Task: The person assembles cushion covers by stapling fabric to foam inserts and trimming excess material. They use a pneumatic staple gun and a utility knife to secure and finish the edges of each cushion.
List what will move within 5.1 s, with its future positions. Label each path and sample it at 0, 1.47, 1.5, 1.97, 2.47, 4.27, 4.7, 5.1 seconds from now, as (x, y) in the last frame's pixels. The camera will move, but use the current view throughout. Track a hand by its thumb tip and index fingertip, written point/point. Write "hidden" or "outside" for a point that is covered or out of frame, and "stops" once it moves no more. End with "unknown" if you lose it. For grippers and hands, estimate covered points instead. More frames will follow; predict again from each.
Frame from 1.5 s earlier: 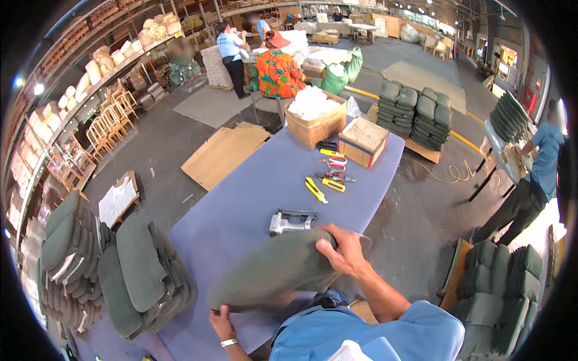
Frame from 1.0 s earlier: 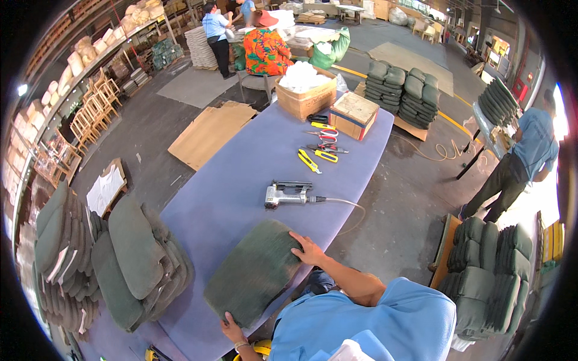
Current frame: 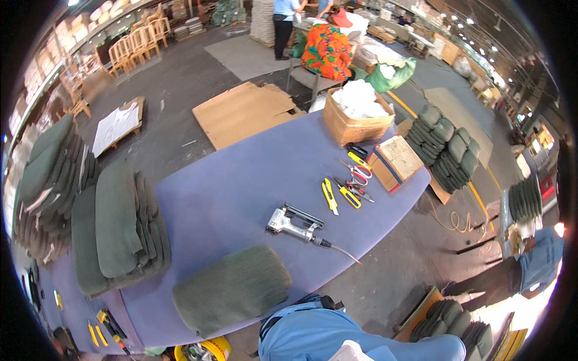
left hand: (226, 330)/(229, 330) (294, 340)/(274, 346) (292, 339)/(273, 346) (269, 322)/(259, 324) (255, 318)/(241, 319) outside (176, 296)/(163, 291) (193, 316)/(172, 311)
right hand: (343, 324)/(344, 325) (311, 308)/(311, 306) (310, 308)/(310, 306) (304, 293)/(302, 289) (293, 278)/(290, 274) (346, 306)/(348, 309) (350, 305)/(353, 308) (292, 243)/(292, 236)

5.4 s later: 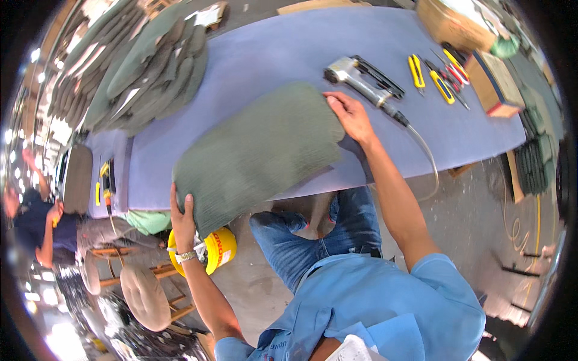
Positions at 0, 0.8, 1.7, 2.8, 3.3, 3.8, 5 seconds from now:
dark green fabric-covered cushion: (257, 153) (260, 145) (223, 116) (231, 105) (230, 123) (236, 134) (224, 96)
left hand: (191, 196)/(176, 184) (282, 166)/(303, 134) (281, 77)/(277, 48) (286, 50)/(275, 47) (294, 82)/(282, 75) (298, 85)/(292, 81) (158, 137)/(142, 121)
right hand: (331, 99)/(327, 97) (325, 100)/(318, 90) (296, 60)/(299, 59) (290, 44)/(296, 45) (297, 69)/(305, 71) (309, 78)/(315, 77) (300, 37)/(307, 39)

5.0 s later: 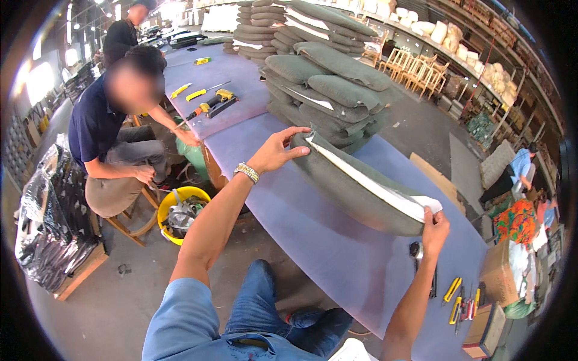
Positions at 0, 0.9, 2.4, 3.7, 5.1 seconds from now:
dark green fabric-covered cushion: (361, 190) (343, 197) (344, 226) (321, 243) (394, 76)
left hand: (309, 156)/(309, 130) (287, 188)/(288, 170) (262, 227)/(269, 203) (365, 290)/(377, 255) (300, 147)/(298, 131)
right hand: (428, 209)/(428, 213) (298, 173)/(307, 169) (289, 229)/(289, 219) (400, 244)/(394, 237) (456, 188)/(449, 173)

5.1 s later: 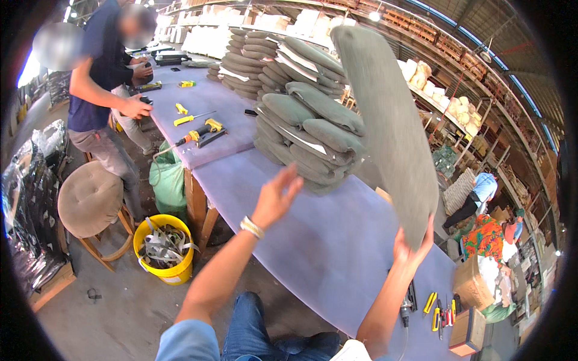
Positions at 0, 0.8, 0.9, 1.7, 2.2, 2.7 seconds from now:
dark green fabric-covered cushion: (390, 131) (309, 105) (313, 106) (317, 111) (310, 114) (307, 121)
left hand: (300, 187)/(294, 171) (289, 239)/(283, 225) (289, 238)/(284, 224) (282, 211)/(273, 203) (287, 96)/(277, 102) (285, 114)/(263, 115)
right hand: (431, 218)/(424, 206) (361, 121)/(369, 126) (361, 124)/(368, 128) (338, 254)/(337, 250) (329, 267)/(330, 263) (326, 267)/(325, 264)

